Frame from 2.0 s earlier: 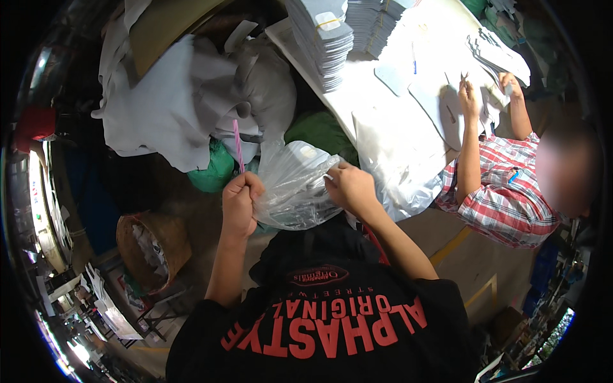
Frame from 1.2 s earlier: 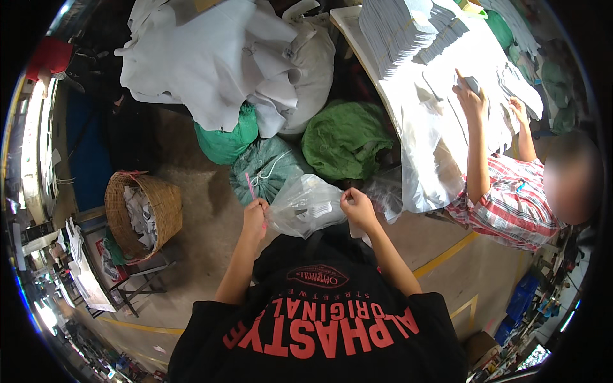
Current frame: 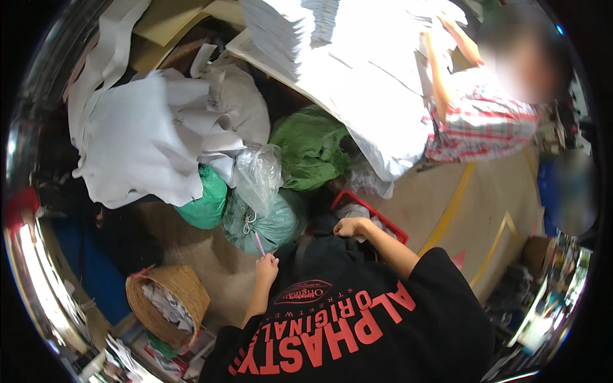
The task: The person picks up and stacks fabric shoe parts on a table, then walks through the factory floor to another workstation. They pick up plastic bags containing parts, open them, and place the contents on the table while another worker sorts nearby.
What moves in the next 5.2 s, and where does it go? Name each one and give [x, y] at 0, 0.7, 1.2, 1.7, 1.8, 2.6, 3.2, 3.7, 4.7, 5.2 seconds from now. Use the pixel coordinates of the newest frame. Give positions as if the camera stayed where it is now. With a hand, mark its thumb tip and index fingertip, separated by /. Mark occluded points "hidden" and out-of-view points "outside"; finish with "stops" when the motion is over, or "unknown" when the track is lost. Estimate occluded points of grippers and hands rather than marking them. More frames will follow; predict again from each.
pink pen: [260, 244] [270, 278] [290, 303] [321, 249] [306, 249] [306, 224] [308, 243] [306, 255] [297, 276] [298, 261]
small white fabric tag: hidden hidden [345, 334] [323, 262] [311, 260] [314, 235] [315, 253] [313, 265] [292, 262] [296, 242]
large clear bag of stacked fabric shoe parts: [368, 178] [368, 178] [368, 178] [368, 178] [368, 178] [367, 167] [373, 180] [365, 178] [357, 244] [331, 261]
left hand: [278, 260]/[274, 262] [270, 289]/[266, 291] [286, 312]/[277, 318] [328, 268]/[323, 270] [315, 265]/[309, 267] [317, 238]/[316, 240] [317, 257]/[312, 261] [315, 267]/[310, 272] [295, 262]/[298, 268] [299, 244]/[301, 248]
right hand: [335, 239]/[337, 240] [335, 284]/[340, 287] [333, 315]/[335, 320] [329, 245]/[322, 253] [336, 229]/[333, 233] [390, 174]/[388, 177] [392, 193]/[393, 196] [369, 187]/[373, 190] [398, 258]/[394, 259] [369, 271]/[363, 274]

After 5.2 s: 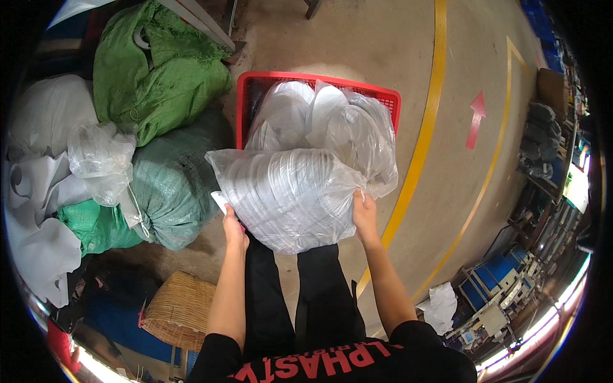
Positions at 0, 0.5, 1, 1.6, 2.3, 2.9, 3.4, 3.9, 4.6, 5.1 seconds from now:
pink pen: [241, 227] [214, 156] [227, 130] [220, 134] [232, 237] [226, 238] [222, 243] [185, 245] hidden hidden
small white fabric tag: [221, 201] [224, 165] [236, 129] [233, 131] [250, 240] [243, 238] [242, 245] [194, 240] [153, 250] [155, 263]
large clear bag of stacked fabric shoe parts: [289, 198] [313, 166] [310, 154] [306, 146] [271, 147] [214, 130] stops
left hand: [225, 204]/[237, 203] [239, 177]/[240, 186] [243, 139]/[238, 141] [237, 142]/[236, 141] [251, 254]/[244, 253] [247, 249]/[239, 249] [246, 253]/[240, 255] [199, 252]/[205, 249] [163, 259]/[169, 251] [164, 269]/[168, 262]
right hand: [356, 191]/[350, 198] [387, 177]/[377, 184] [371, 166]/[361, 172] [363, 163]/[360, 162] [334, 158]/[331, 164] [221, 147]/[232, 142] [267, 174]/[266, 157] [333, 249]/[338, 243] [329, 237]/[328, 233] [344, 258]/[344, 256]

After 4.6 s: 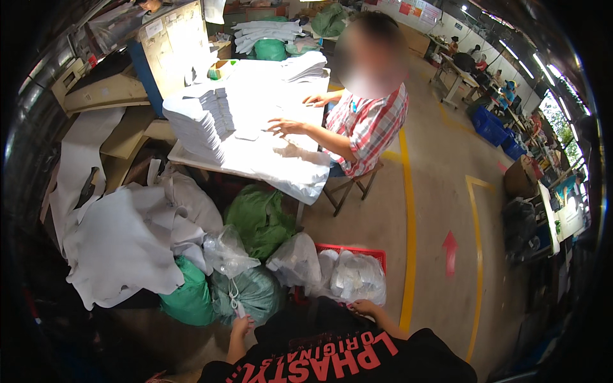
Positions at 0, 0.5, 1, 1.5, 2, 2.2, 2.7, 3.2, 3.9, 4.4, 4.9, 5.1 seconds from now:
pink pen: hidden hidden hidden hidden [261, 346] [278, 322] [259, 365] outside hidden hidden hidden hidden
small white fabric tag: [240, 310] [230, 324] [238, 335] [242, 343] [267, 344] [267, 347] [267, 357] outside hidden hidden hidden hidden
empty translucent plastic bag: [297, 172] [297, 172] [297, 172] [291, 166] [330, 244] [319, 272] [288, 342] outside hidden hidden hidden hidden
left hand: [247, 316]/[251, 315] [237, 328]/[240, 327] [245, 338]/[247, 338] [247, 346]/[249, 343] [271, 356]/[274, 352] [292, 337]/[294, 332] [275, 364]/[274, 362] outside unknown
right hand: [350, 305]/[349, 308] [358, 296]/[358, 306] [339, 262]/[339, 265] [300, 188]/[299, 181] [349, 265]/[351, 262] [368, 312]/[370, 312] [367, 305]/[363, 302] [251, 371]/[250, 371] unknown

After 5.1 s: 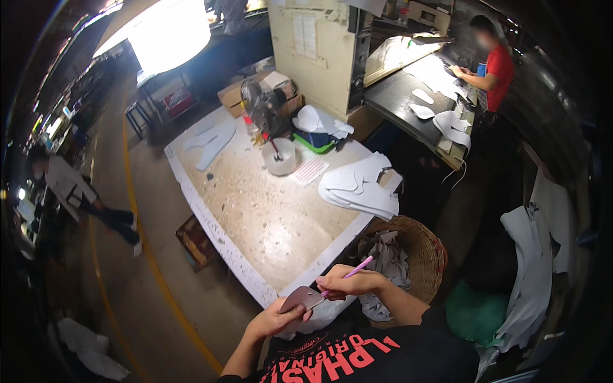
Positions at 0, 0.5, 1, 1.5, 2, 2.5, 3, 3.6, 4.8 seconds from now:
pink pen: [351, 273] [425, 96] [388, 19] [380, 16] [381, 16] [384, 19] [367, 150] [323, 322] outside
small white fabric tag: [302, 300] [271, 244] [265, 252] [266, 251] [264, 251] [264, 251] [254, 269] [230, 311] outside
empty translucent plastic bag: [318, 316] [309, 262] [309, 260] [308, 255] [309, 256] [307, 257] [308, 243] [285, 349] outside
left hand: [303, 306]/[305, 316] [273, 250]/[275, 253] [271, 254]/[274, 258] [272, 250]/[275, 255] [271, 248]/[275, 254] [269, 248]/[272, 254] [263, 231]/[275, 235] [234, 321]/[252, 338] outside/[468, 381]
right hand: [322, 276]/[341, 293] [414, 58]/[403, 61] [390, 0]/[370, 5] outside/[364, 0] outside/[364, 0] [389, 2]/[369, 4] [335, 135]/[332, 144] [292, 303]/[287, 318] outside

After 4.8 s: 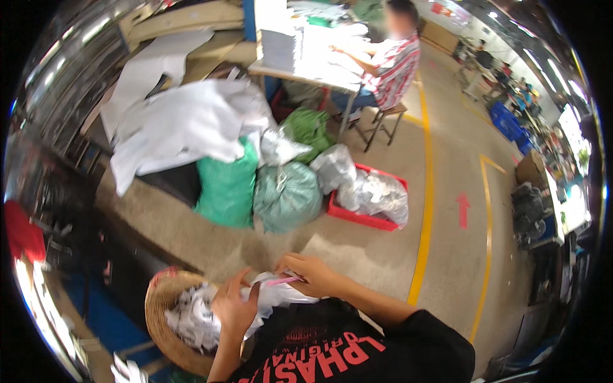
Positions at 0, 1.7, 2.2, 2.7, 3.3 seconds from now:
pink pen: [283, 281] hidden [405, 207] hidden hidden
empty translucent plastic bag: [278, 297] hidden [313, 291] [369, 277] [372, 273]
left hand: [250, 289]/[247, 280] [325, 252]/[328, 257] [329, 264]/[333, 266] [361, 248]/[360, 246] [370, 247]/[364, 246]
right hand: [286, 282]/[276, 271] [415, 244]/[412, 246] [406, 213]/[408, 221] [350, 169]/[353, 171] [350, 176]/[353, 177]

